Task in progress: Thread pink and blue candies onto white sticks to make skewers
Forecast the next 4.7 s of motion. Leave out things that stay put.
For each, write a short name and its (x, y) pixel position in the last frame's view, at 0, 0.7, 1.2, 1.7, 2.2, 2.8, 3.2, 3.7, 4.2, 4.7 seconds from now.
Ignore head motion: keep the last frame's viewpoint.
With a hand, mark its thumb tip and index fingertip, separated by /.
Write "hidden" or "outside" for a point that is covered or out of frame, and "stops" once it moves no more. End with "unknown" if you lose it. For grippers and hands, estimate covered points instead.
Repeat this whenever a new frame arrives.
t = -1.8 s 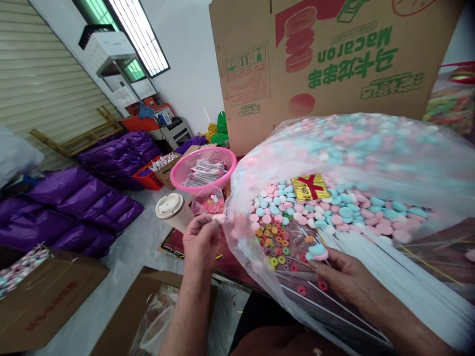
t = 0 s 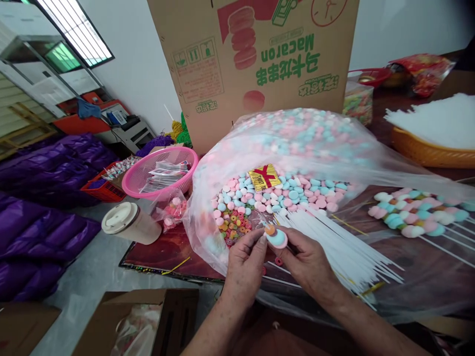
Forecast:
candy skewer on white stick: (276, 237) (282, 248) (281, 239) (277, 237) (270, 249) (275, 255) (275, 258) (270, 252) (260, 259) (291, 238)
pink and blue macaron candy: (266, 234) (262, 245) (267, 242) (263, 246) (250, 239) (251, 240) (257, 243) (260, 244) (252, 251) (282, 229)
left hand: (266, 238)/(270, 229) (269, 247)/(267, 239) (272, 246)/(275, 232) (276, 253)/(274, 241) (257, 240)/(252, 236) (256, 241)/(252, 236) (257, 248)/(256, 236) (262, 250)/(260, 237) (248, 233)/(252, 241) (251, 223)/(250, 218)
right hand: (273, 243)/(266, 229) (276, 253)/(270, 249) (269, 247)/(269, 253) (268, 241)/(276, 261) (282, 263)/(278, 272) (294, 266)/(286, 270) (295, 270)/(287, 268) (282, 261)/(274, 265) (278, 273)/(269, 276) (293, 249)/(295, 264)

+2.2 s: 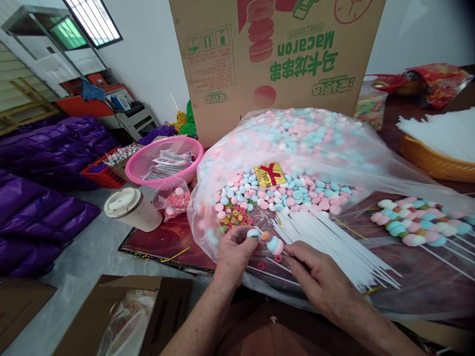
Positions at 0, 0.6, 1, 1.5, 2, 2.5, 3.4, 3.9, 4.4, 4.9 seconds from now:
candy skewer on white stick: (274, 244) (277, 251) (277, 254) (272, 247) (262, 254) (294, 236) (274, 250) (290, 240) (281, 244) (277, 251)
pink and blue macaron candy: (253, 233) (254, 234) (259, 238) (262, 239) (254, 246) (286, 227) (266, 241) (282, 232) (272, 236) (267, 242)
orange ring candy: hidden hidden hidden hidden hidden hidden (252, 229) (276, 228) (264, 232) (262, 237)
left hand: (261, 235)/(255, 230) (259, 236)/(256, 230) (259, 243)/(259, 232) (264, 245)/(263, 233) (252, 228)/(256, 236) (255, 218)/(254, 213) (255, 230)/(252, 228) (245, 224)/(248, 223) (248, 223)/(246, 224) (261, 239)/(261, 236)
right hand: (285, 259)/(280, 267) (296, 263)/(287, 267) (296, 267)/(287, 265) (283, 258)/(274, 261) (278, 268)/(269, 271) (295, 246)/(296, 261) (289, 261)/(282, 267) (298, 251)/(296, 263) (295, 256)/(290, 266) (294, 266)/(286, 268)

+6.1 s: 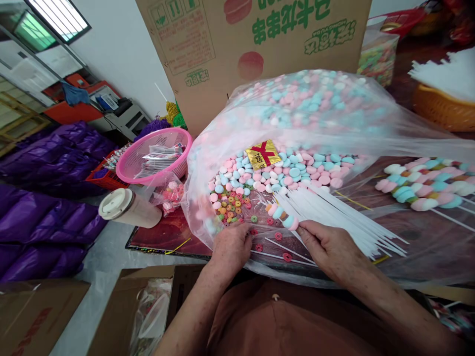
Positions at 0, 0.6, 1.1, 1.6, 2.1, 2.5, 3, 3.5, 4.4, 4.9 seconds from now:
candy skewer on white stick: (287, 220) (287, 237) (274, 236) (277, 200) (273, 161) (274, 185) (275, 191) (287, 184) (285, 229) (273, 228)
pink and blue macaron candy: (277, 212) (277, 231) (265, 231) (270, 196) (267, 157) (268, 174) (269, 180) (280, 172) (276, 222) (267, 221)
pink and white macaron candy: hidden hidden hidden hidden hidden (263, 194) (264, 203) (264, 209) (249, 207) (254, 210)
orange ring candy: (272, 209) (270, 228) (258, 228) hidden hidden hidden hidden hidden hidden hidden
left hand: (248, 237)/(253, 233) (252, 238)/(256, 239) (256, 227)/(252, 222) (248, 199)/(246, 182) (257, 189)/(258, 187) (266, 201)/(266, 189) (267, 210)/(266, 196) (272, 214)/(268, 202) (256, 211)/(252, 203) (256, 217)/(255, 205)
right hand: (299, 231)/(302, 244) (302, 244)/(306, 260) (290, 249)/(290, 260) (287, 207)/(286, 217) (272, 172)/(273, 175) (266, 198)/(270, 199) (277, 211)/(276, 214) (276, 208)/(278, 209) (300, 245)/(293, 251) (291, 243)/(284, 252)

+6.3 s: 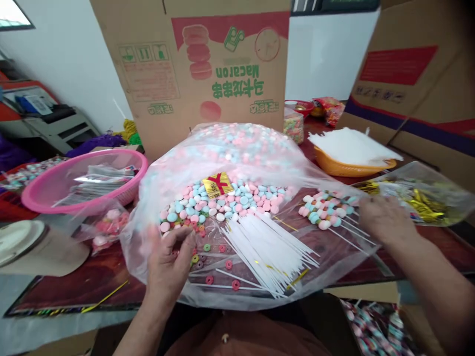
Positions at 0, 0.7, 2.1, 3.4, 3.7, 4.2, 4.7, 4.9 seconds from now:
white stick for candy skewer: hidden (278, 214) (241, 227) (229, 239) (221, 241) (219, 253) (222, 256) (230, 257)
blue and pink macaron candy: hidden hidden (224, 232) (211, 246) (201, 244) (198, 243) (218, 257) (229, 257)
left hand: (194, 234)/(190, 228) (202, 233)/(201, 237) (219, 243)/(226, 224) (212, 256)/(213, 242) (203, 247)/(202, 239) (199, 249)/(197, 239) (215, 263)/(220, 251) (223, 266)/(228, 253)
right hand: (356, 202)/(354, 211) (277, 219)/(275, 224) (222, 229)/(227, 228) (213, 246)/(217, 246) (212, 253)/(206, 248) (236, 268)/(226, 263) (236, 269)/(229, 270) (244, 264)/(237, 267)

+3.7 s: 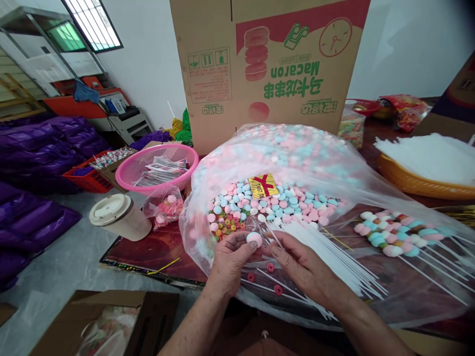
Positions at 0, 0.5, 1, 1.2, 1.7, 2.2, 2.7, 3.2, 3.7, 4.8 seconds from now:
white stick for candy skewer: (278, 241) (266, 252) (269, 256) (276, 259) (273, 252) (267, 261) (257, 269) (283, 251) (268, 262) (267, 214)
blue and pink macaron candy: (255, 239) (249, 238) (267, 256) (275, 259) (274, 254) (269, 263) (258, 272) (286, 253) (271, 265) (267, 213)
red ring candy: hidden hidden hidden hidden hidden (248, 247) (242, 257) (279, 247) (264, 260) hidden
left hand: (259, 243)/(253, 235) (251, 243)/(248, 234) (264, 262)/(269, 250) (271, 266)/(276, 255) (248, 237)/(248, 237) (250, 249)/(254, 242) (244, 257)/(248, 251) (244, 242)/(246, 234) (258, 251)/(256, 247) (257, 224)/(261, 218)
right hand: (270, 251)/(261, 245) (286, 271)/(273, 264) (284, 273)/(274, 272) (291, 270)/(281, 271) (284, 265)/(280, 269) (282, 274)/(277, 277) (271, 285)/(263, 286) (285, 261)/(283, 274) (281, 275)/(275, 280) (261, 226)/(261, 230)

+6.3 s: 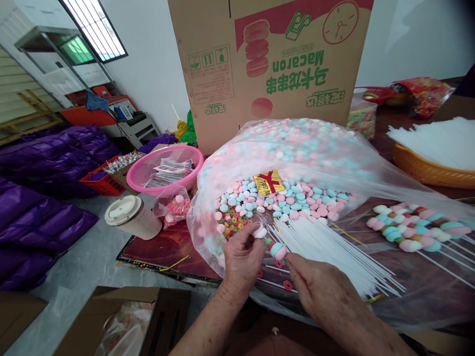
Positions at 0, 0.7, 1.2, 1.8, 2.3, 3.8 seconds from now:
white stick for candy skewer: (277, 249) (265, 253) (290, 235) (274, 248) (283, 238) (269, 236)
blue and pink macaron candy: (278, 251) (268, 256) (294, 238) (278, 252) (288, 242) (273, 241)
pink and white macaron candy: (260, 231) (257, 244) (284, 229) (267, 243) (276, 231) (266, 233)
green ring candy: (269, 242) (262, 250) (288, 233) (271, 247) (281, 237) hidden
left hand: (261, 240)/(259, 226) (255, 227)/(259, 231) (257, 222)/(249, 210) (252, 229)/(250, 230) (244, 229)/(248, 221) (261, 223)/(259, 224)
right hand: (295, 268)/(289, 274) (278, 266)/(274, 281) (291, 247)/(300, 266) (287, 258)/(280, 266) (287, 250)/(291, 266) (276, 244)/(272, 254)

